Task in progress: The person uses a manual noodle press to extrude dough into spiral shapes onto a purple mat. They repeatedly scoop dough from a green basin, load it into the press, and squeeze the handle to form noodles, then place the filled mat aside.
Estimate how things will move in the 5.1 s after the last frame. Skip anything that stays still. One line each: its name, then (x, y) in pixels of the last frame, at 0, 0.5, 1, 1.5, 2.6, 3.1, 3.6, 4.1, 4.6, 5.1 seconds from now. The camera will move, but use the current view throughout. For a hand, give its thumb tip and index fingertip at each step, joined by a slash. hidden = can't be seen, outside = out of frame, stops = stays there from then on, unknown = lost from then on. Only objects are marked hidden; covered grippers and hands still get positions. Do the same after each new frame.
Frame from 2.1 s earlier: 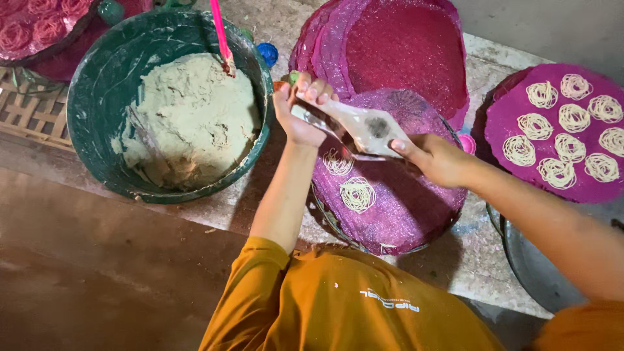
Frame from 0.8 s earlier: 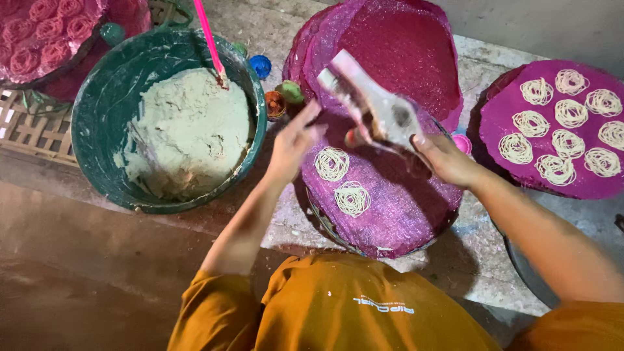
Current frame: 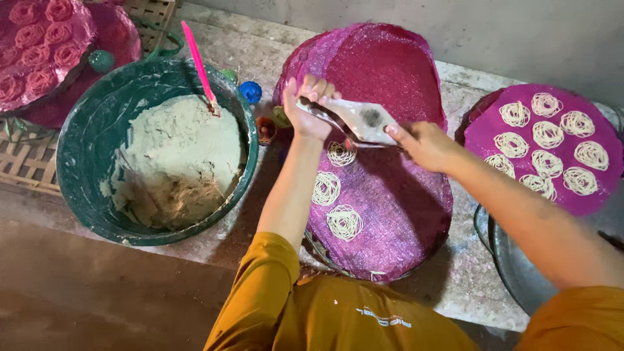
metal noodle press: (359, 121) (359, 112) (379, 94) (385, 123) (394, 110) (420, 98) (357, 177) (287, 307) (195, 205) (93, 176)
left hand: (289, 72)/(303, 91) (292, 63)/(311, 76) (342, 108)/(337, 98) (325, 59)/(352, 80) (341, 64)/(365, 72) (390, 102)/(379, 96) (379, 205)/(394, 183) (270, 274)/(270, 275) (181, 241)/(211, 234) (124, 175)/(96, 171)
right hand: (388, 128)/(398, 149) (391, 122)/(401, 139) (401, 112)/(399, 135) (420, 135)/(416, 160) (421, 126)/(421, 133) (442, 118)/(432, 133) (417, 225)/(444, 190) (348, 333)/(354, 312) (246, 126)/(226, 133) (187, 198)/(192, 187)

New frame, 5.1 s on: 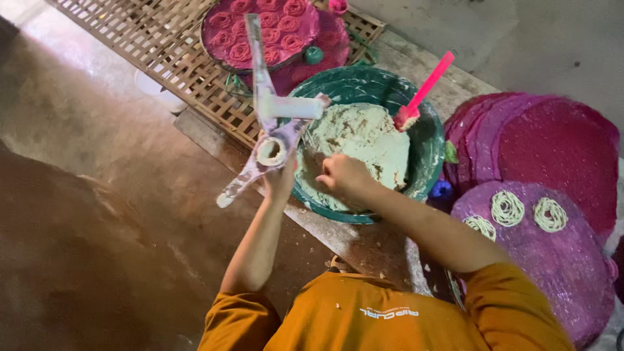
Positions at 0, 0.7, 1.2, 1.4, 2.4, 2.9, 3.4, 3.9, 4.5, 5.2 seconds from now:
metal noodle press: (275, 135) (283, 140) (285, 138) (284, 136) (345, 172) (334, 146) (342, 132) (355, 172) (352, 168) (316, 154)
flat dough-covered scooping stick: hidden hidden hidden hidden (365, 177) (375, 175) (378, 180) hidden hidden (374, 178)
left hand: (296, 143)/(278, 132) (303, 149)/(294, 140) (307, 147)/(295, 136) (305, 145)/(294, 132) (368, 199)/(366, 164) (345, 157)/(328, 120) (349, 146)/(340, 115) (362, 196)/(370, 159) (358, 176)/(364, 146) (333, 166)/(320, 133)
right hand: (319, 181)/(326, 174) (336, 144)/(337, 132) (345, 139)/(335, 137) (344, 159)/(329, 150) (380, 189)/(377, 182) (382, 187)/(373, 161) (384, 191)/(383, 166) (381, 196)/(382, 190) (369, 191)/(370, 185) (415, 199)/(412, 192)

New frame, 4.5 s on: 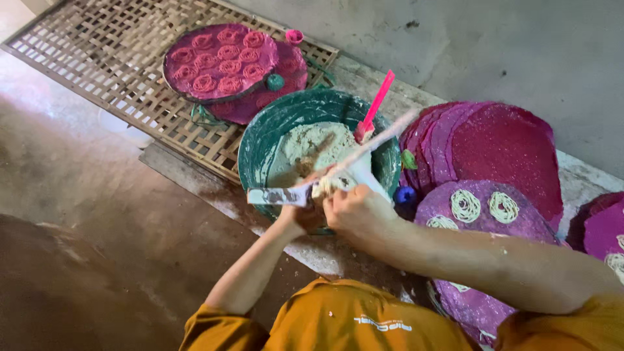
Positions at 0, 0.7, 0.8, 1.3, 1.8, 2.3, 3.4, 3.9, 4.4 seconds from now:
metal noodle press: (324, 185) (288, 176) (281, 169) (289, 159) (238, 132) (435, 256) (535, 317) (503, 292) (516, 287)
flat dough-covered scooping stick: hidden (343, 191) (343, 169) (347, 173) (339, 174) stops
left hand: (330, 192)/(333, 163) (305, 185)/(290, 154) (301, 175)/(281, 144) (308, 177)/(296, 150) (266, 144)/(257, 133) (422, 274)/(435, 249) (476, 232)/(497, 233) (455, 208)/(467, 219) (464, 204)/(476, 214)
right hand: (341, 205)/(342, 199) (385, 207)/(381, 201) (372, 191)/(366, 175) (354, 190)/(345, 170) (346, 176)/(341, 162) (543, 272)/(537, 200) outside (549, 338)/outside (555, 333)/outside

